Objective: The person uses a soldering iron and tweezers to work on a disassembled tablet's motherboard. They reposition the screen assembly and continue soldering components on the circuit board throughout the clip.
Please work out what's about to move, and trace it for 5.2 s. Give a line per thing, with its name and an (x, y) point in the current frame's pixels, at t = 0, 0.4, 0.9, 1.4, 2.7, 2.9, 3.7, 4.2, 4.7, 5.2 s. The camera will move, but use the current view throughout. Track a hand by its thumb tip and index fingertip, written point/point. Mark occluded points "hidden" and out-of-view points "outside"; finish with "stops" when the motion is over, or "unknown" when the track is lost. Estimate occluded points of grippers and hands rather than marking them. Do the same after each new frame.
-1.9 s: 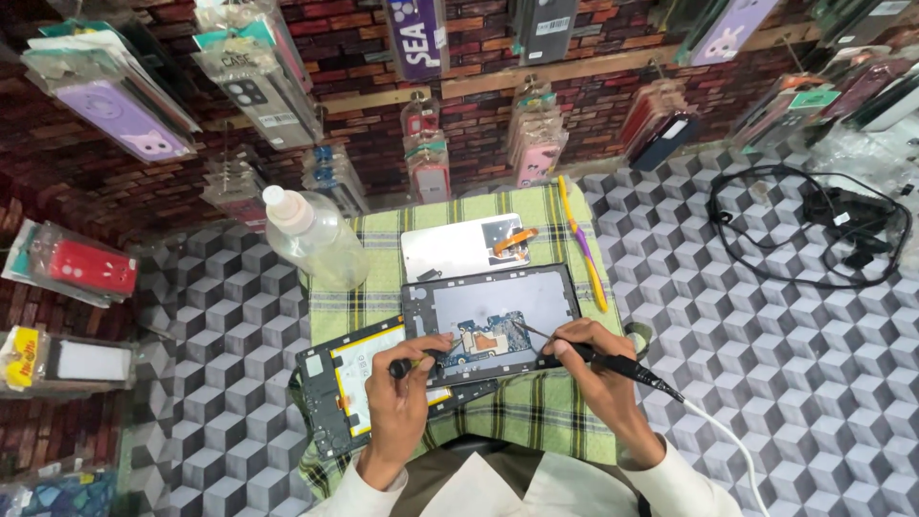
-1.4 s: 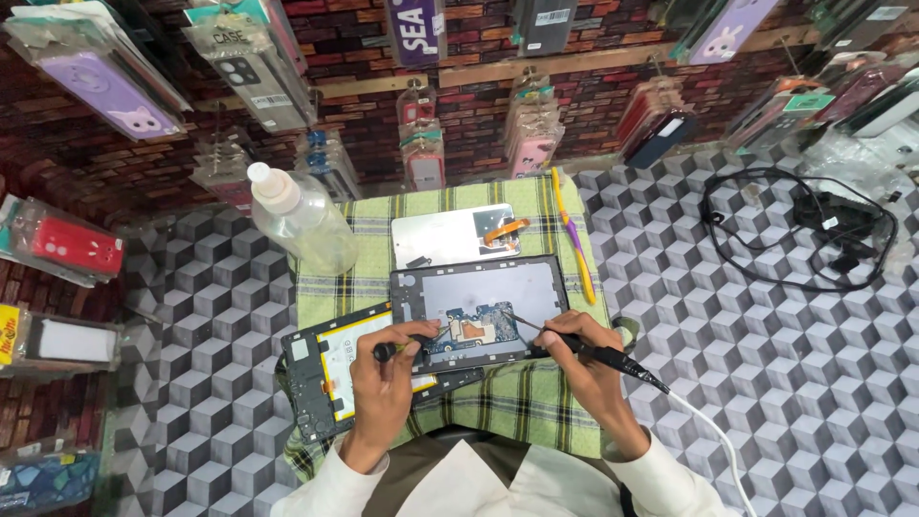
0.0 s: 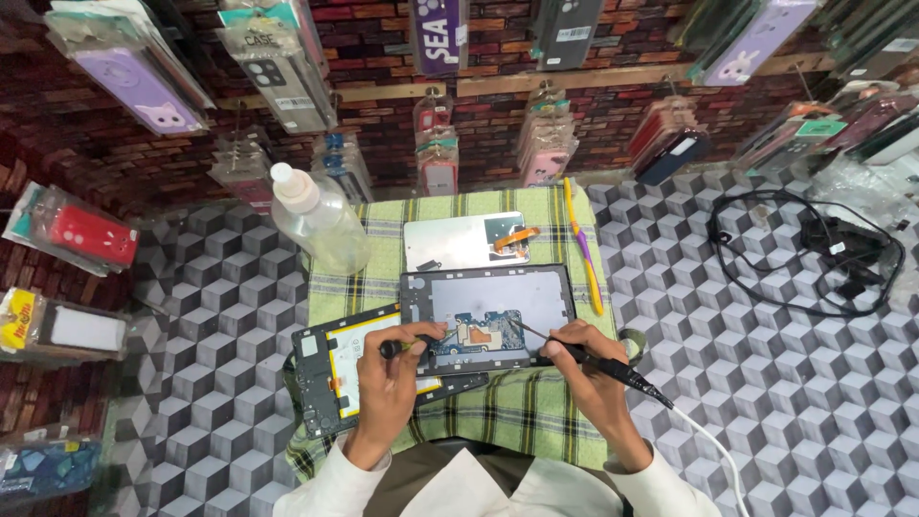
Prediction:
black and green precision screwdriver: (408, 345) (411, 348) (405, 340) (403, 340) (401, 343) (401, 342) (402, 344) (402, 344) (429, 384) (456, 352)
left hand: (421, 344)/(410, 338) (424, 345)/(414, 339) (418, 340)/(408, 333) (418, 338)/(409, 331) (413, 341)/(404, 334) (415, 342)/(404, 335) (417, 344)/(406, 337) (417, 344)/(406, 337) (423, 382)/(435, 365) (471, 361)/(461, 314)
right hand: (549, 345)/(551, 343) (555, 341)/(554, 338) (555, 345)/(555, 341) (552, 348)/(555, 340) (559, 352)/(558, 351) (557, 353)/(558, 353) (559, 353)/(560, 352) (554, 360)/(550, 349) (606, 354)/(579, 320) (579, 340)/(588, 343)

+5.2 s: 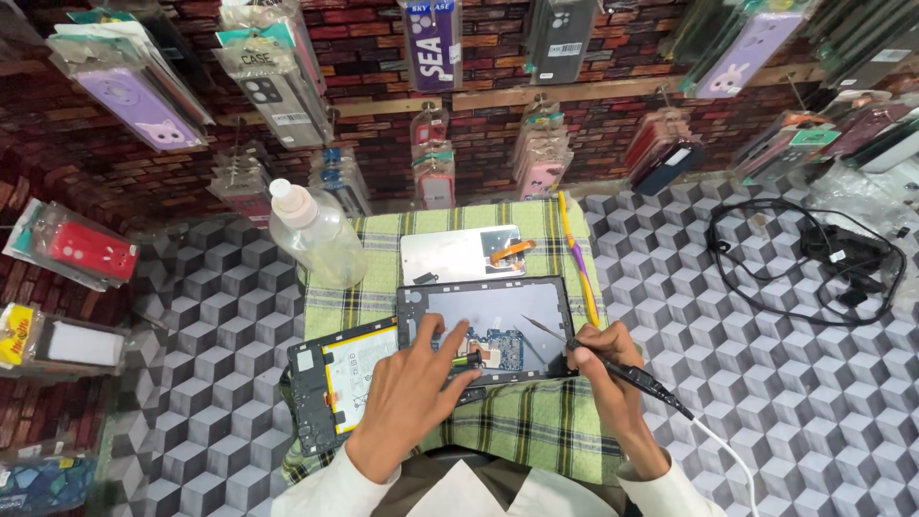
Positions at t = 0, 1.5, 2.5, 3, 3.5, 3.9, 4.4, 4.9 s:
black soldering iron: (607, 365) (579, 368) (577, 362) stops
black and green precision screwdriver: (457, 363) (386, 334) (408, 340) stops
blue tablet motherboard: (482, 352) (463, 332) stops
left hand: (471, 373)/(461, 326) (400, 330)/(405, 325) (421, 335)/(429, 327) stops
right hand: (580, 353)/(588, 355) (545, 353)/(555, 351) (540, 348)/(551, 347) stops

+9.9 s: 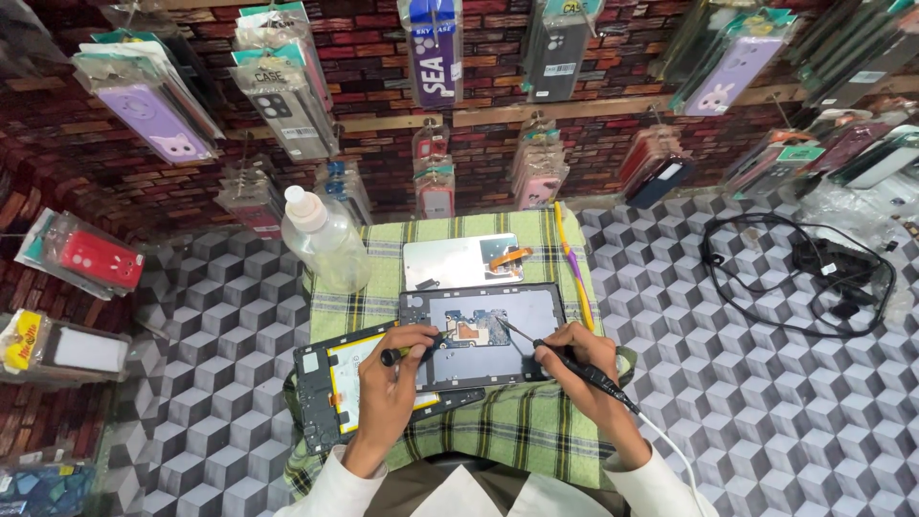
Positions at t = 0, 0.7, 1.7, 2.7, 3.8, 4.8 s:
black and green precision screwdriver: (406, 350) (403, 353) (430, 360) (478, 273) (452, 278) (452, 278)
left hand: (420, 345)/(426, 344) (417, 347)/(423, 343) (421, 372)/(432, 341) (452, 283)/(471, 269) (473, 347)/(467, 315) (474, 348)/(475, 309)

